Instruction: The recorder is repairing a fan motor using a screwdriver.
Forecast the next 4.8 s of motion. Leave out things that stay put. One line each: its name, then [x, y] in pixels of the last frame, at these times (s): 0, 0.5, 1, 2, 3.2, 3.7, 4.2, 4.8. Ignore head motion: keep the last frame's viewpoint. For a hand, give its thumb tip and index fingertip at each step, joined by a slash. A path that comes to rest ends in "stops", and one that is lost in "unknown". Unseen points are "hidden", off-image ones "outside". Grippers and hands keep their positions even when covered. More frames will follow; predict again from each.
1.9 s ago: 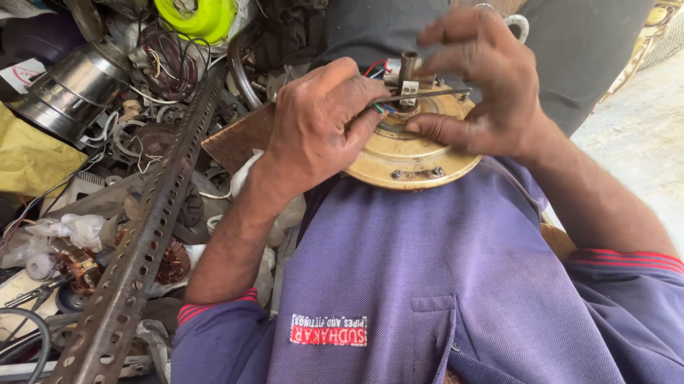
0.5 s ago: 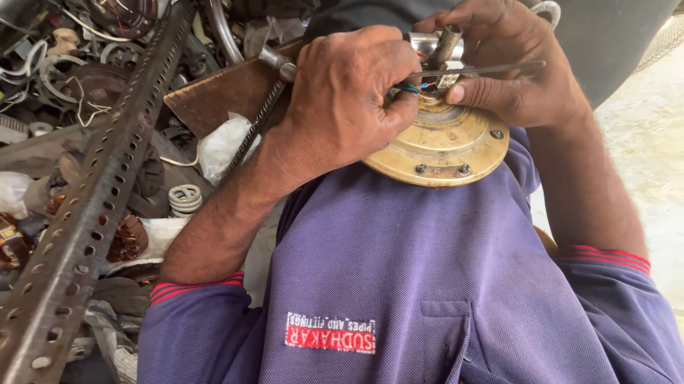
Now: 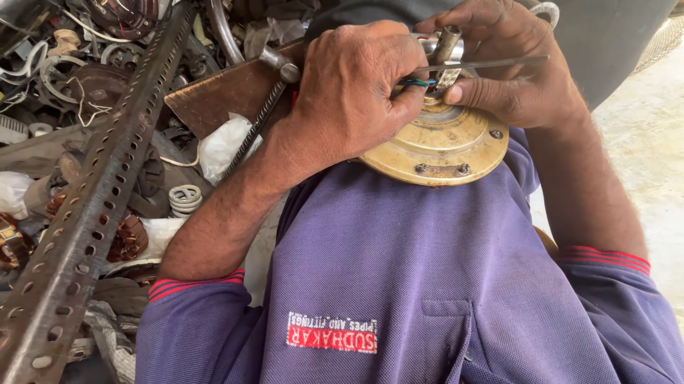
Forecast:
blue-handled screwdriver: [447, 67] [433, 67] [421, 66] hidden [371, 92] [380, 93] stops
round beige fan motor with wires: [433, 123] [421, 128] [403, 115] [407, 114] [422, 88] [422, 89] [421, 91] [421, 94]
left hand: [419, 82]/[405, 79] [406, 80]/[412, 56] [391, 79]/[403, 60] [368, 65]/[391, 25] [362, 118]/[348, 85] [371, 120]/[362, 95] [373, 119]/[361, 96] [365, 128]/[374, 101]
right hand: [449, 96]/[447, 21] [439, 89]/[411, 22] [418, 77]/[392, 7] [416, 75]/[397, 44] [438, 82]/[410, 46] [436, 85]/[409, 47] [437, 85]/[410, 48] [433, 91]/[407, 52]

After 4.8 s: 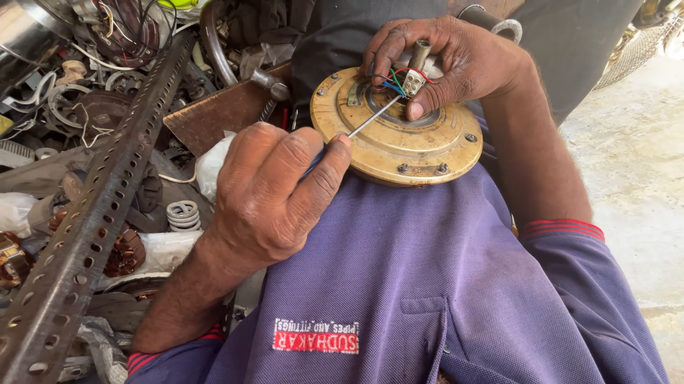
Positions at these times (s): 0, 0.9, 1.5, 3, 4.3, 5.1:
blue-handled screwdriver: [354, 133] [320, 115] [295, 133] [281, 140] [340, 132] [335, 115]
round beige fan motor with wires: [398, 124] [392, 111] [365, 41] [379, 79] [392, 111] [396, 103]
left hand: [339, 165]/[344, 141] [296, 149]/[287, 133] [281, 167]/[258, 134] [258, 168]/[263, 147] [311, 157]/[315, 140] [329, 133]/[310, 114]
right hand: [409, 121]/[382, 85] [385, 88]/[359, 55] [383, 29]/[355, 3] [378, 53]/[353, 14] [411, 110]/[375, 50] [416, 99]/[372, 32]

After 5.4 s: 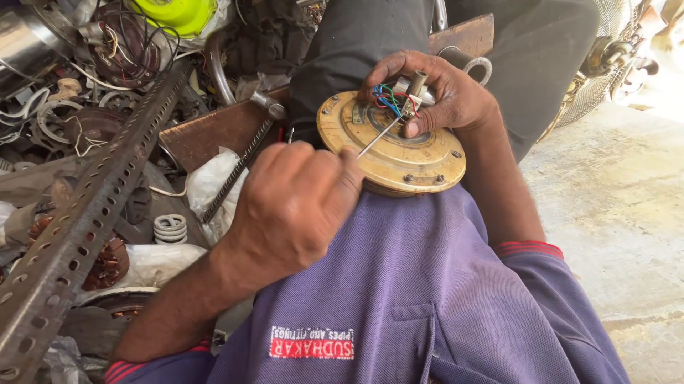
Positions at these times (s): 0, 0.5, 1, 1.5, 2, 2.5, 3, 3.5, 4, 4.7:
blue-handled screwdriver: [362, 153] [370, 142] [395, 131] [419, 120] [400, 138] [388, 151] [389, 141] [369, 134] [365, 157] [384, 143]
round beige fan motor with wires: [392, 141] [393, 145] [398, 147] [423, 163] [415, 165] [423, 162] [382, 176] [372, 185] [398, 173] [416, 171]
left hand: [350, 176]/[350, 162] [360, 175]/[354, 160] [334, 99]/[339, 100] [419, 125]/[433, 100] [416, 126]/[418, 114] [423, 132]/[431, 116] [383, 136]/[398, 115] [373, 134]/[381, 116] [375, 150]/[390, 141] [406, 131]/[410, 118]
right hand: [408, 137]/[374, 83] [399, 141]/[367, 90] [401, 142]/[400, 80] [431, 130]/[449, 112] [427, 134]/[441, 119] [457, 111]/[454, 100] [409, 140]/[403, 124] [411, 128]/[411, 86] [405, 129]/[399, 85] [420, 145]/[402, 93]

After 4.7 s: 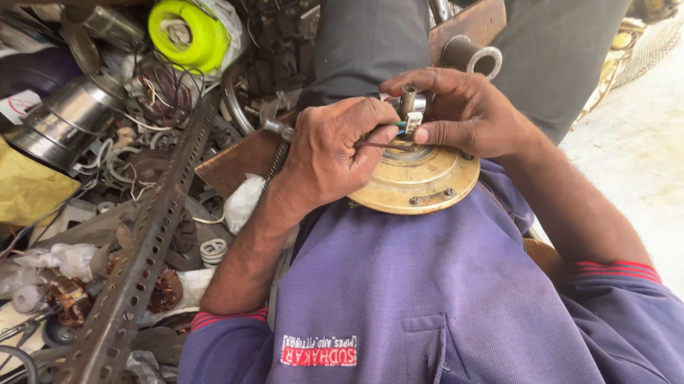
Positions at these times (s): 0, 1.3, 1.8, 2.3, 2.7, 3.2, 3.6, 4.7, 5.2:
blue-handled screwdriver: [372, 144] [384, 122] [371, 121] [369, 128] [366, 134] [367, 133] [368, 134] [380, 116] [363, 126]
round beige fan motor with wires: [413, 165] [398, 169] [395, 171] [395, 170] [395, 169] [397, 167] [397, 167] [397, 165] [396, 157]
left hand: [392, 129]/[392, 115] [379, 131]/[373, 134] [377, 129]/[368, 125] [384, 132]/[376, 127] [384, 137]/[375, 135] [386, 136]/[378, 133] [384, 136]/[375, 135] [383, 126]/[376, 125] [331, 131]/[342, 99]
right hand: [414, 138]/[388, 90] [408, 141]/[390, 107] [400, 146]/[393, 80] [398, 132]/[410, 118] [412, 138]/[406, 122] [412, 137]/[407, 130] [404, 143]/[406, 133] [407, 139]/[391, 96] [401, 139]/[402, 104]

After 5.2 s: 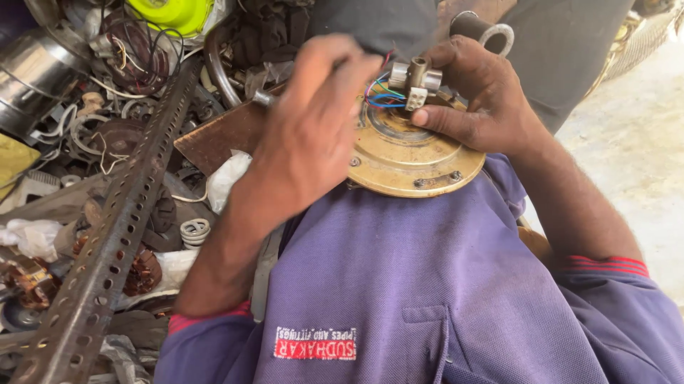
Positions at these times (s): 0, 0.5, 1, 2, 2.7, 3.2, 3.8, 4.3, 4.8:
blue-handled screwdriver: [380, 101] [360, 111] [366, 133] [370, 138] [379, 129] [429, 87] [439, 88] [439, 88] [434, 80]
round beige fan motor with wires: [411, 139] [413, 133] [410, 132] [406, 132] [408, 133] [425, 147] [420, 148] [416, 149] [414, 154]
left hand: [349, 103]/[368, 64] [318, 149]/[342, 105] [348, 161]/[353, 138] [375, 165]/[357, 138] [364, 165]/[361, 136] [413, 101]/[412, 86] [412, 102]/[404, 97] [412, 102]/[409, 98] [407, 104]/[407, 101]
right hand: [420, 118]/[423, 80] [418, 117]/[417, 60] [418, 117]/[418, 59] [411, 118]/[417, 62] [412, 118]/[416, 63] [434, 123]/[405, 68] [431, 126]/[406, 75] [429, 127]/[403, 73] [436, 134]/[440, 61]

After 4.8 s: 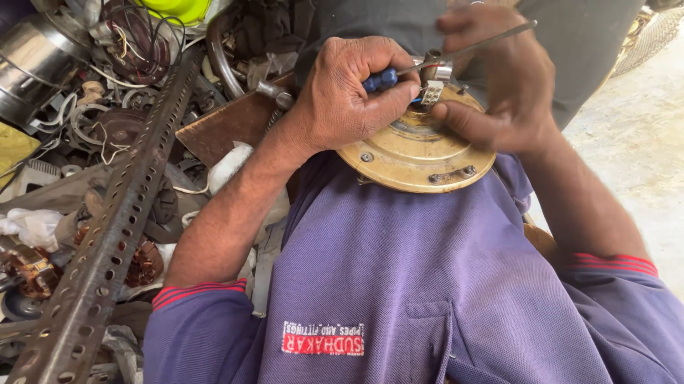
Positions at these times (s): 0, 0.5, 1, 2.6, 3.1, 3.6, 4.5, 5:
blue-handled screwdriver: [440, 59] [412, 74] [412, 82] [379, 86] [379, 104] [388, 102] [391, 101] [390, 91]
round beige fan motor with wires: [419, 137] [411, 142] [413, 151] [414, 153] [410, 160] stops
left hand: [412, 85]/[412, 81] [407, 92]/[411, 77] [406, 99]/[409, 85] [394, 103]/[396, 92] [392, 115]/[392, 106] [392, 119]/[392, 108] [392, 122]/[392, 110] [388, 113]/[389, 101]
right hand: [443, 114]/[447, 36] [426, 92]/[437, 79] [430, 90]/[437, 74] outside unknown

